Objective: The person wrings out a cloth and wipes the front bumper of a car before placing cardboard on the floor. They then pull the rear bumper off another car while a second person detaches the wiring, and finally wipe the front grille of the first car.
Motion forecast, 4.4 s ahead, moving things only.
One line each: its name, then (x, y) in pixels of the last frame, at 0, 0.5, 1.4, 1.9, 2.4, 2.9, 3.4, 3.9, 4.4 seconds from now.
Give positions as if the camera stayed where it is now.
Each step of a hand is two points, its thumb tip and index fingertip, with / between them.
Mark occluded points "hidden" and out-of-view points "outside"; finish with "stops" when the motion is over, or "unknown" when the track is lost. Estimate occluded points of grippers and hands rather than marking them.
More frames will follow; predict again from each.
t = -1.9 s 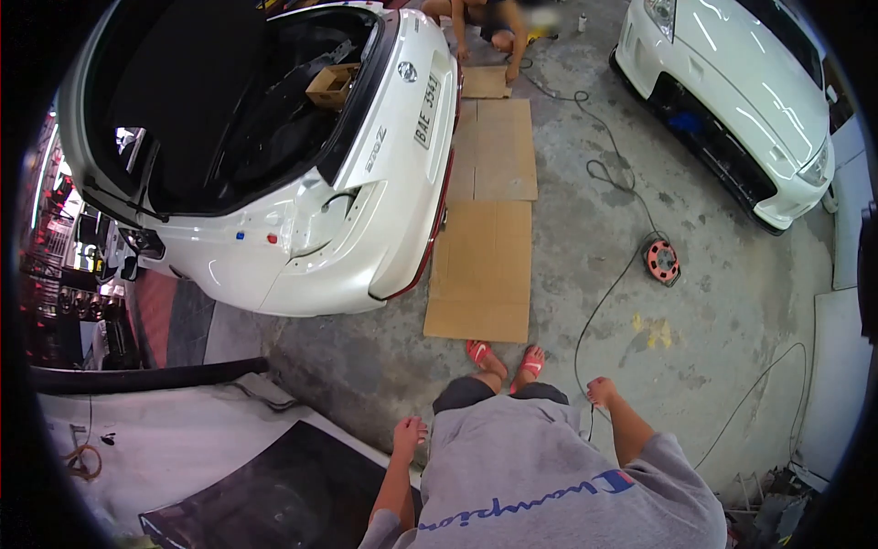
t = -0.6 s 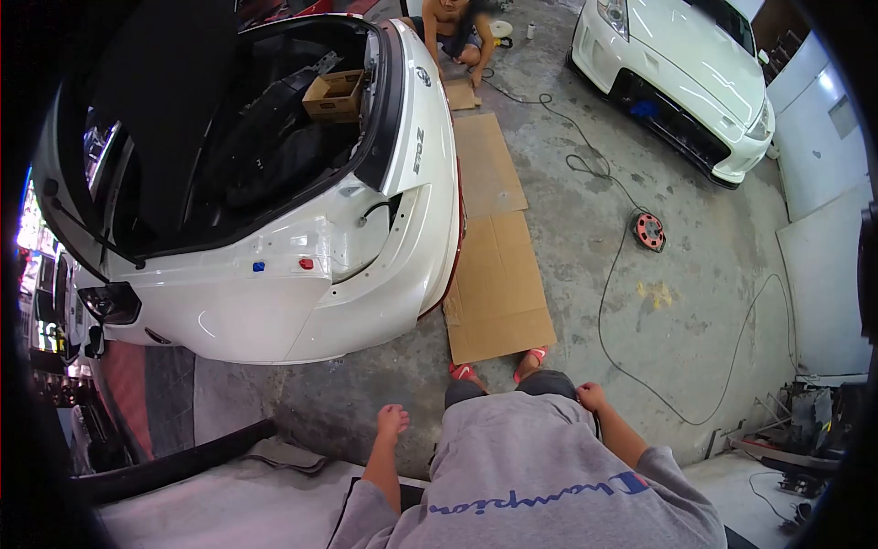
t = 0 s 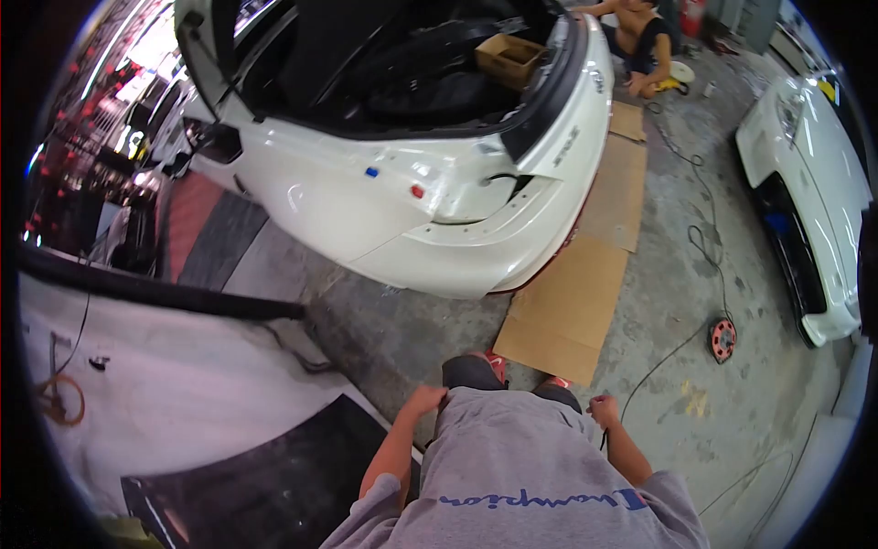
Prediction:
white rear bumper: (538, 231) (538, 231) (485, 277) (470, 232) (469, 226) stops
left hand: (447, 387)/(446, 399) (374, 300)/(384, 306) (345, 265)/(347, 255) (343, 259)/(347, 250) (342, 258)/(348, 247) stops
right hand: (590, 401)/(589, 403) (488, 302)/(501, 296) (406, 247)/(423, 217) (404, 243)/(421, 221) (403, 244)/(424, 220) (402, 246)/(427, 219) (400, 245)/(427, 216) (403, 245)/(438, 215) (402, 247)/(435, 214)

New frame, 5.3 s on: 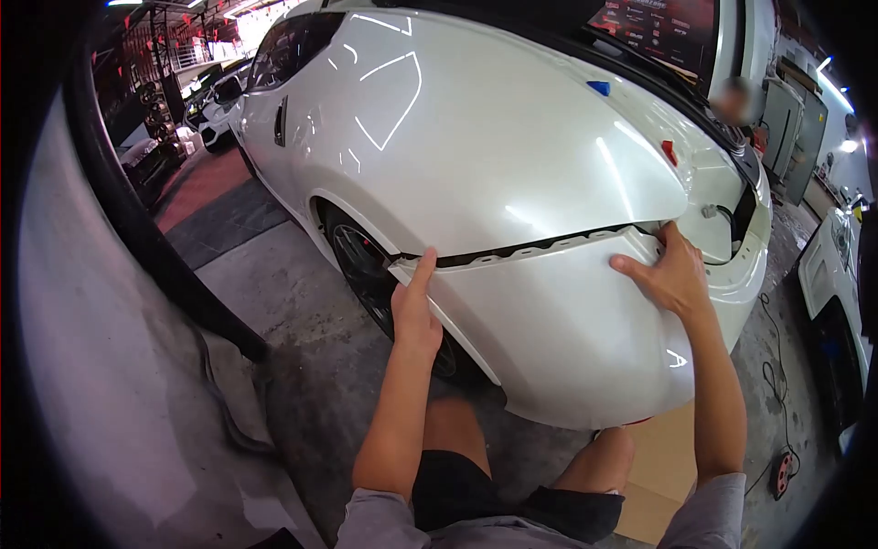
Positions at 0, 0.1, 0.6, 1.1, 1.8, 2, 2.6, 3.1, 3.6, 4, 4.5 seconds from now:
white rear bumper: (583, 323) (579, 320) (623, 310) (651, 289) (680, 286) (681, 283) (681, 283) (698, 342) (728, 253) (738, 250) (756, 257)
left hand: (431, 258)/(433, 255) (426, 260)/(431, 257) (393, 284)/(420, 272) (413, 268)/(424, 277) (404, 274)/(413, 280) (403, 274)/(413, 279) (404, 266)/(419, 272) (395, 278)/(410, 285) (395, 276)/(415, 280) (399, 271)/(416, 277) (411, 262)/(423, 272)
right hand: (612, 264)/(662, 231) (615, 267)/(660, 231) (644, 291)/(653, 250) (662, 298)/(675, 282) (686, 284)/(705, 294) (687, 279)/(706, 293) (701, 283)/(722, 292) (753, 199)/(756, 176) (754, 202)/(747, 168) (765, 211)/(759, 179) (773, 220)/(766, 186)

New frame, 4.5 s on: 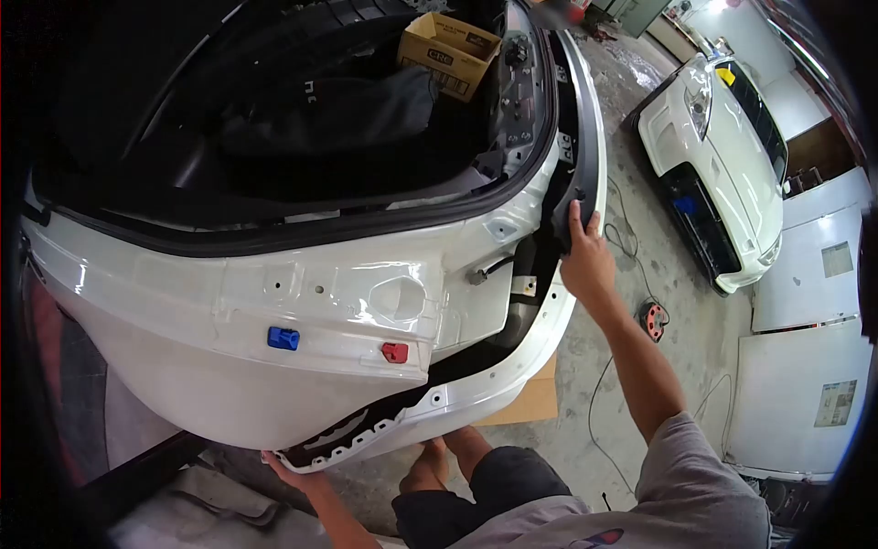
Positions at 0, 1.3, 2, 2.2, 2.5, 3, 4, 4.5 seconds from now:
white rear bumper: (519, 368) (560, 337) (568, 315) (569, 309) (577, 311) (596, 288) (635, 263) (627, 215)
left hand: (264, 455)/(267, 435) (334, 472)/(356, 466) (382, 473)/(401, 458) (389, 472)/(393, 462) (393, 469)/(404, 459) (413, 482)/(431, 469) (591, 415)/(583, 419) (622, 294)/(607, 297)
right hand: (574, 257)/(574, 203) (628, 261)/(629, 217) (631, 272)/(636, 234) (630, 275)/(636, 238) (630, 278)/(637, 241) (630, 271)/(639, 238) (643, 266)/(652, 232) (648, 259)/(654, 226)

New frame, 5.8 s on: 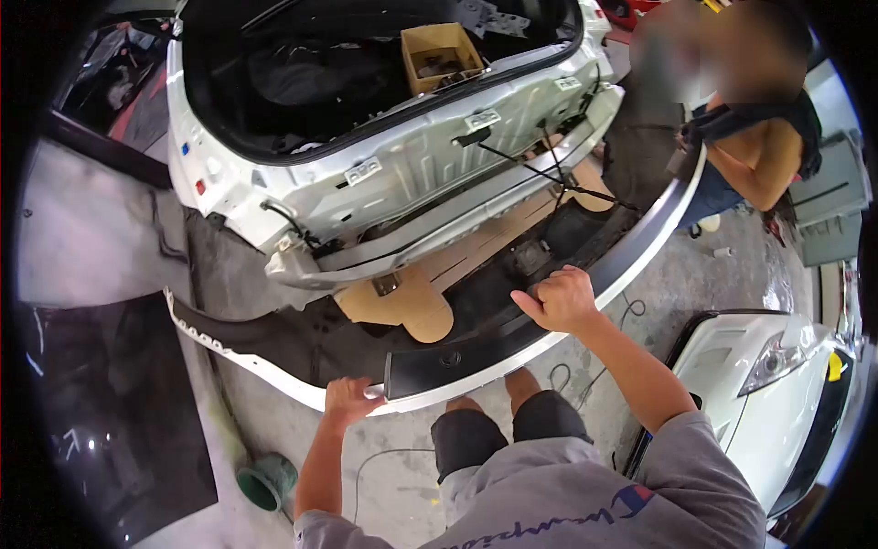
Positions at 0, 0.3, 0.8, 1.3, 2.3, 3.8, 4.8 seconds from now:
white rear bumper: (487, 329) (494, 323) (526, 295) (533, 296) (548, 276) (529, 302) (513, 327)
left hand: (383, 401)/(367, 392) (378, 401)/(365, 395) (363, 401)/(361, 394) (372, 402)/(367, 396) (371, 387)/(365, 389) (384, 391)/(376, 391) (402, 376)/(380, 390)
right hand: (514, 299)/(547, 305) (514, 296)/(547, 303) (517, 294)/(552, 297) (528, 309)/(567, 302) (604, 268)/(625, 249) (626, 270)/(643, 248) (619, 259)/(645, 240)

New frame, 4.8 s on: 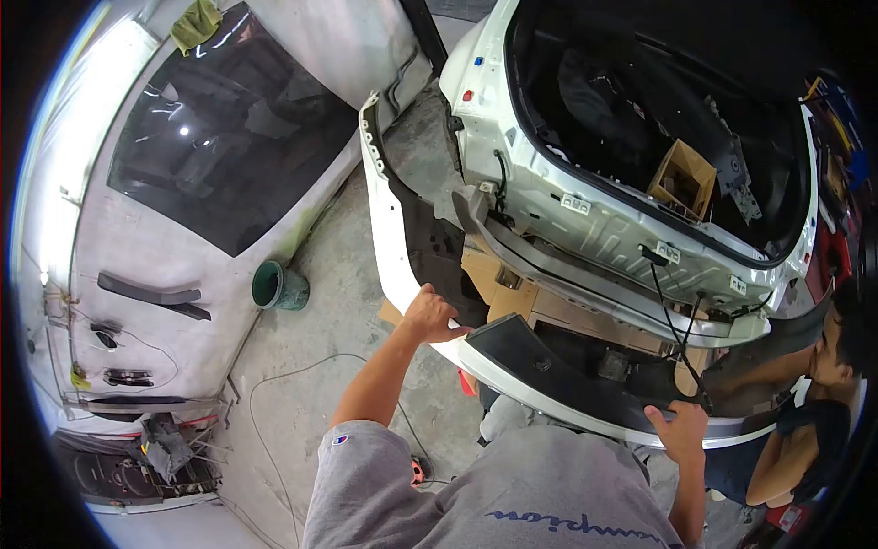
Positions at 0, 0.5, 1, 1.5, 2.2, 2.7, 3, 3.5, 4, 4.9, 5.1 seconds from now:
white rear bumper: (556, 377) (569, 368) (573, 362) (574, 360) (574, 361) (572, 361) (583, 375) (604, 382) (603, 385) stops
left hand: (469, 331)/(447, 324) (467, 329)/(448, 322) (471, 323)/(451, 316) (471, 321)/(450, 315) (473, 319)/(456, 314) (467, 320)/(457, 313) (457, 325)/(450, 316) (456, 323)/(453, 316) (459, 324)/(454, 319) (456, 327)/(451, 320) (451, 324)/(449, 319)
right hand: (646, 412)/(671, 421) (647, 409)/(672, 417) (649, 403)/(674, 413) (651, 398)/(674, 407) (655, 397)/(677, 404) (652, 396)/(674, 405) (648, 405)/(671, 413) (652, 409)/(673, 421) stops

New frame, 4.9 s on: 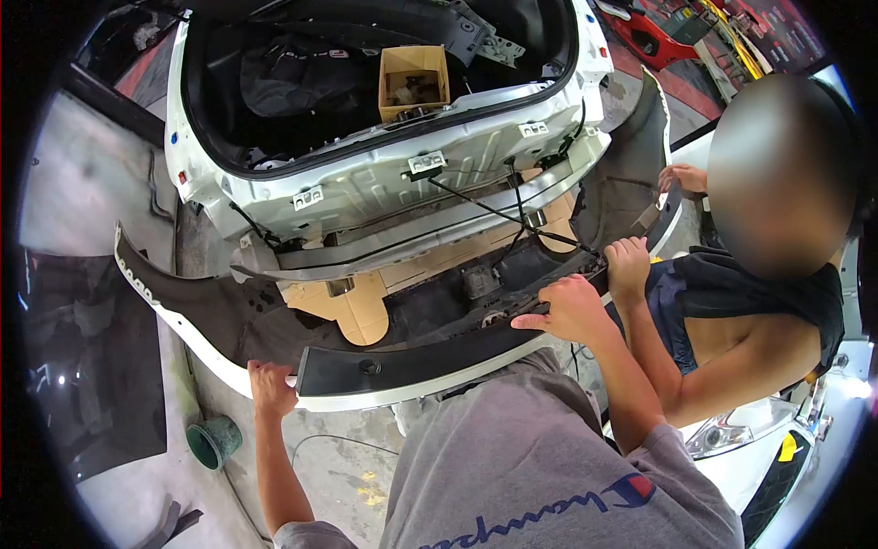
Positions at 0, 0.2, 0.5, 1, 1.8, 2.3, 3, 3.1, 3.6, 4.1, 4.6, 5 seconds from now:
white rear bumper: (442, 340) (441, 338) (442, 341) (441, 345) (422, 348) (412, 353) (415, 348) (429, 344) (415, 348) stops

